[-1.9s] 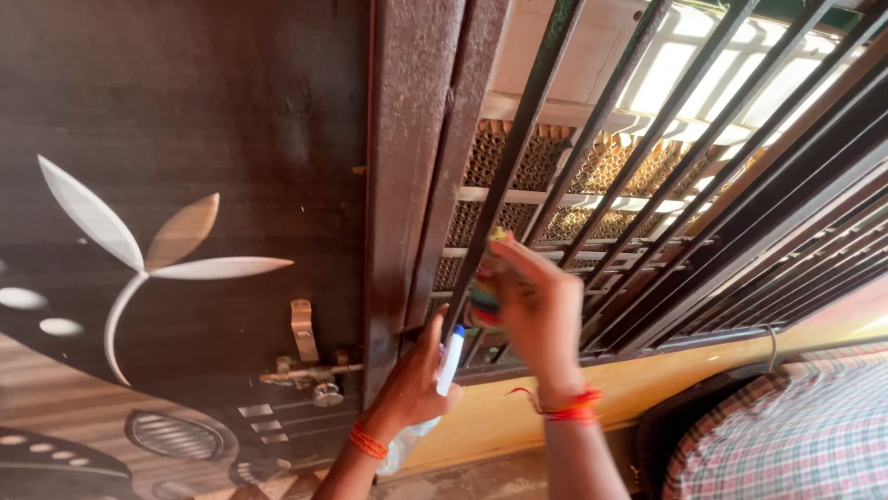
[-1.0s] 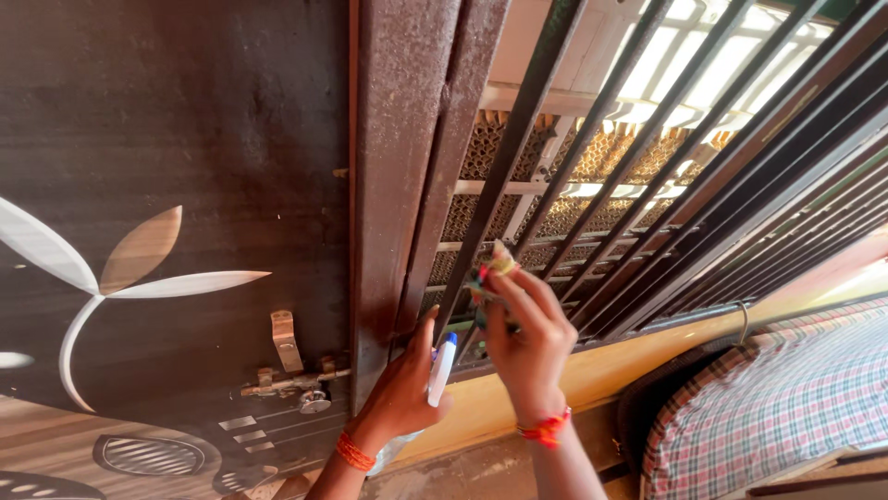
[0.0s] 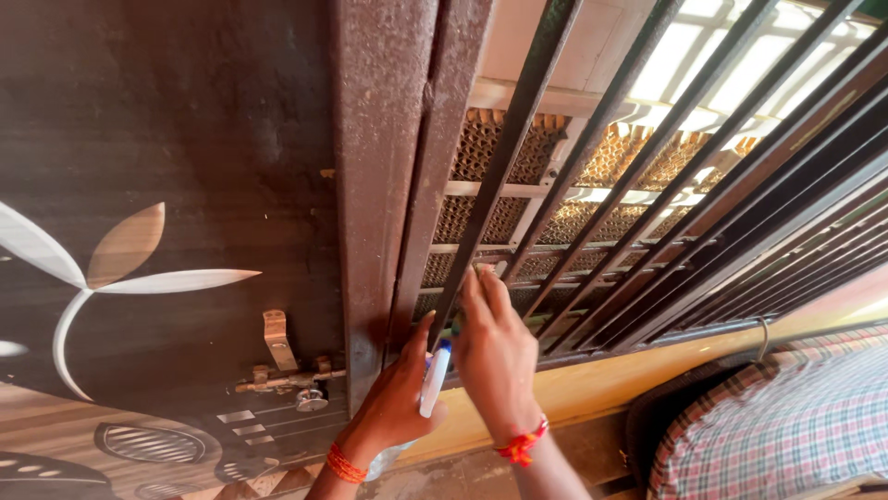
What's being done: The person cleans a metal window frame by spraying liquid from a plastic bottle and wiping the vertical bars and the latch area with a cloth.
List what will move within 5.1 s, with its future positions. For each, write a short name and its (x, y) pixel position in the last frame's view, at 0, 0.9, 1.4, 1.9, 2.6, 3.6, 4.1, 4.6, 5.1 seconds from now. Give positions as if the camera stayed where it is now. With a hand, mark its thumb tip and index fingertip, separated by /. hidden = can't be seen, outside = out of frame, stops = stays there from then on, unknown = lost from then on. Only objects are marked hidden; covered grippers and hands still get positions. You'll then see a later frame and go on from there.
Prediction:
clear spray bottle with white and blue trigger: (409, 419) (407, 417) (405, 411) (404, 411) (412, 440) (436, 356) (428, 360) stops
small multicolored cloth: (479, 272) (466, 265) (468, 267) (470, 269) (499, 367) (540, 193) (505, 265) (480, 355) (543, 241)
left hand: (441, 399)/(429, 310) (439, 382)/(424, 305) (443, 371)/(436, 306) (441, 376)/(423, 302) (444, 400)/(424, 316) (460, 338)/(446, 242) (457, 334)/(449, 239) (452, 332)/(443, 236) (464, 338)/(456, 238)
right hand: (473, 323)/(470, 268) (446, 298)/(462, 282) (463, 297)/(464, 279) (470, 326)/(465, 267) (509, 389)/(494, 339) (544, 211)/(567, 203) (503, 275)/(508, 276) (467, 363)/(469, 352) (561, 244)/(557, 226)

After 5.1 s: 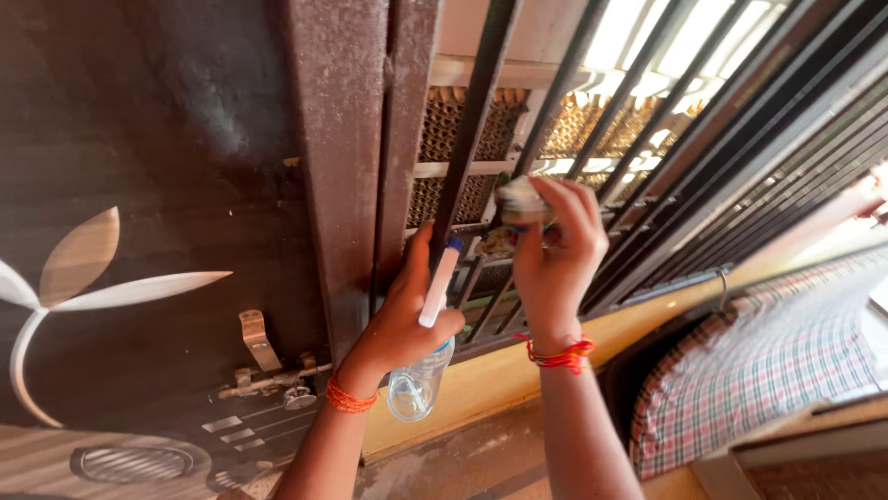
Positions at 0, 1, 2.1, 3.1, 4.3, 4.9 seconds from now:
clear spray bottle with white and blue trigger: (423, 343) (431, 335) (445, 331) (446, 329) stops
small multicolored cloth: (519, 211) (479, 230) (459, 342) (456, 334) (465, 371) (488, 323)
right hand: (535, 211)/(530, 195) (495, 250)/(497, 217) (451, 356)/(445, 349) (458, 340)/(455, 341) (478, 373)/(473, 353) (493, 325)/(504, 314)

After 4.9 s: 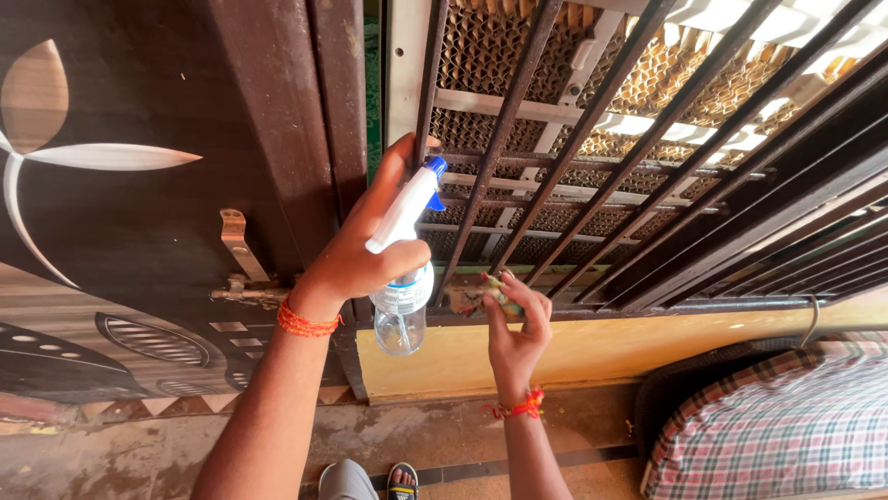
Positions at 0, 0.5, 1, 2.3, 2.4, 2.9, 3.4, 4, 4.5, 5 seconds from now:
clear spray bottle with white and blue trigger: (404, 271) (405, 271) (407, 273) (397, 272) (398, 275) (397, 282) (385, 275) (389, 286) (387, 284) (394, 268)
small multicolored cloth: (483, 294) (472, 311) (491, 279) (501, 251) (500, 250) (473, 313) (536, 190) (499, 262) (464, 317) (602, 104)
left hand: (419, 248)/(420, 138) (418, 245)/(424, 134) (422, 247)/(420, 136) (412, 245)/(417, 141) (417, 244)/(417, 134) (410, 249)/(421, 149) (403, 243)/(409, 137) (410, 246)/(413, 137) (411, 249)/(406, 144) (408, 238)/(400, 156)
right hand: (489, 298)/(503, 289) (485, 314)/(483, 304) (477, 292)/(484, 282) (503, 272)/(512, 258) (501, 268)/(507, 252) (474, 323)/(473, 312) (535, 209)/(542, 194) (497, 277)/(496, 262) (467, 333)/(456, 323) (612, 128)/(620, 116)

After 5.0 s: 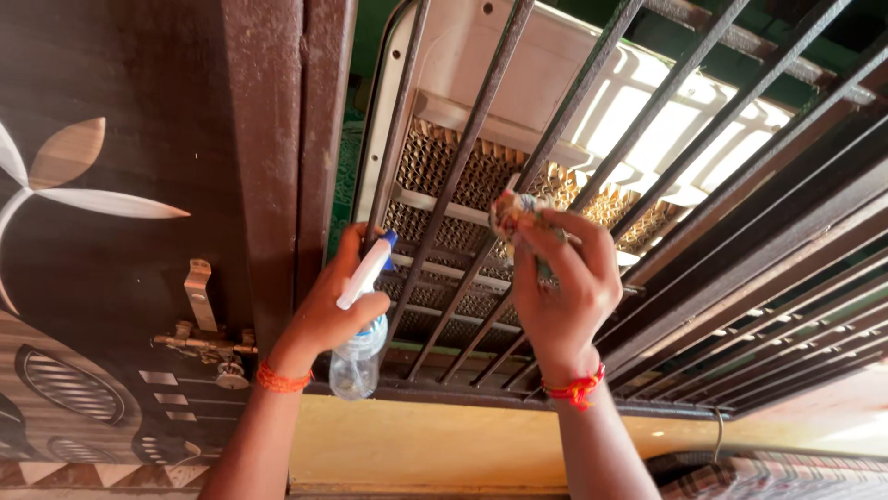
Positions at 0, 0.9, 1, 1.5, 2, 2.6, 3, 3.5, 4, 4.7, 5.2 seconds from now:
small multicolored cloth: (519, 219) (477, 285) (470, 296) (499, 259) (517, 192) (485, 306) (587, 189) (552, 241) (515, 274) (473, 327) (453, 331)
left hand: (376, 301)/(378, 236) (381, 301)/(388, 244) (381, 295)/(391, 250) (374, 294)/(393, 255) (373, 294)/(391, 257) (370, 296)/(383, 245) (373, 301)/(391, 258) stops
right hand: (526, 235)/(529, 228) (476, 302)/(475, 290) (468, 315)/(467, 305) (510, 266)/(501, 251) (502, 193)/(521, 189) (484, 310)/(484, 304) (576, 185)/(598, 177) (545, 236)/(561, 229) (520, 289)/(527, 267) (485, 313)/(486, 283) (471, 318)/(467, 313)

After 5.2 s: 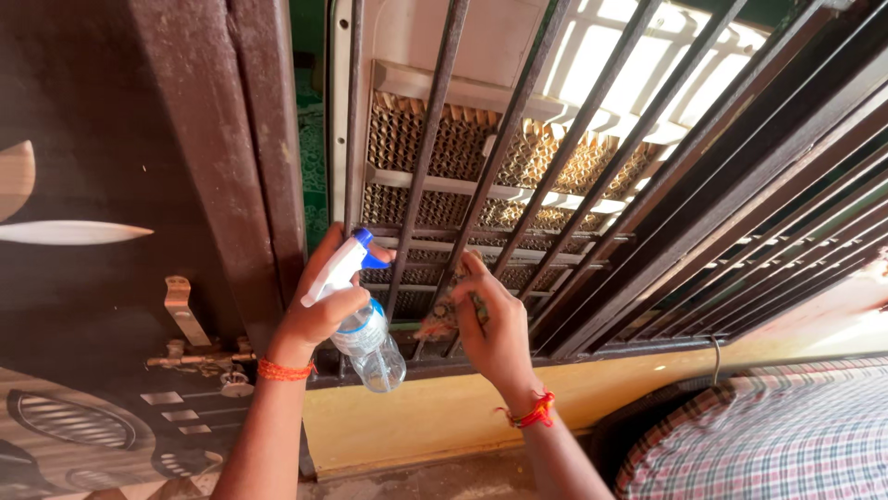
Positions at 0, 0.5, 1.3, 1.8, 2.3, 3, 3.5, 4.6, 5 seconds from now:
clear spray bottle with white and blue trigger: (358, 319) (358, 320) (360, 318) (360, 321) (358, 319) (364, 314) (364, 318) (372, 306) (373, 311)
small multicolored cloth: (447, 308) (452, 328) (472, 290) (438, 370) (501, 302) (493, 288) (475, 319) (487, 285) (483, 290)
right hand: (463, 293)/(459, 289) (465, 319)/(460, 325) (476, 315)/(472, 321) (447, 368)/(443, 378) (514, 305)/(519, 282) (490, 282)/(492, 272) (476, 322)/(478, 309) (481, 255)/(478, 270) (485, 256)/(476, 264)

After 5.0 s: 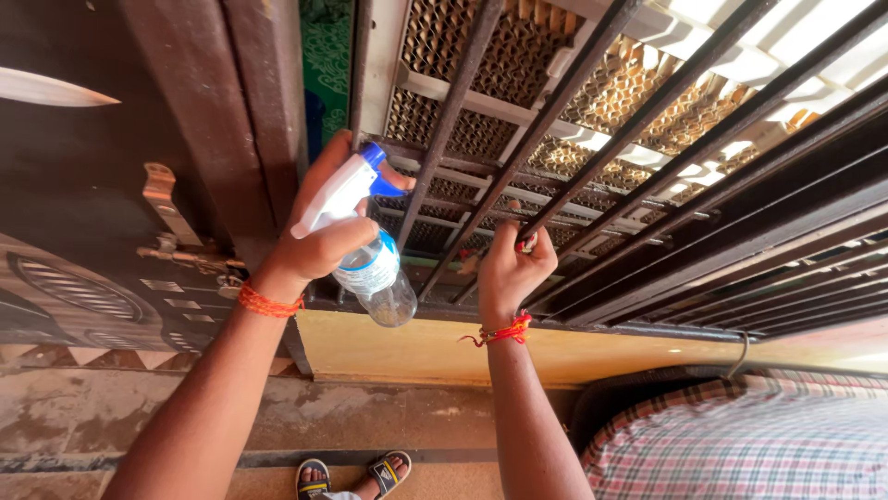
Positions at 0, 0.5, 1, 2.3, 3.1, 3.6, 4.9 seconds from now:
small multicolored cloth: (502, 250) (499, 253) (452, 292) (486, 333) (465, 308) (465, 328) (450, 302)
left hand: (368, 225)/(382, 180) (362, 228)/(373, 173) (366, 229)/(378, 166) (366, 219)/(375, 161) (363, 223)/(374, 165) (360, 221)/(367, 171) (363, 220)/(363, 136)
right hand: (514, 211)/(501, 218) (510, 217)/(501, 227) (460, 268)/(461, 283) (492, 329)/(498, 313) (467, 328)/(465, 281) (465, 317)/(465, 293) (449, 301)/(462, 281)

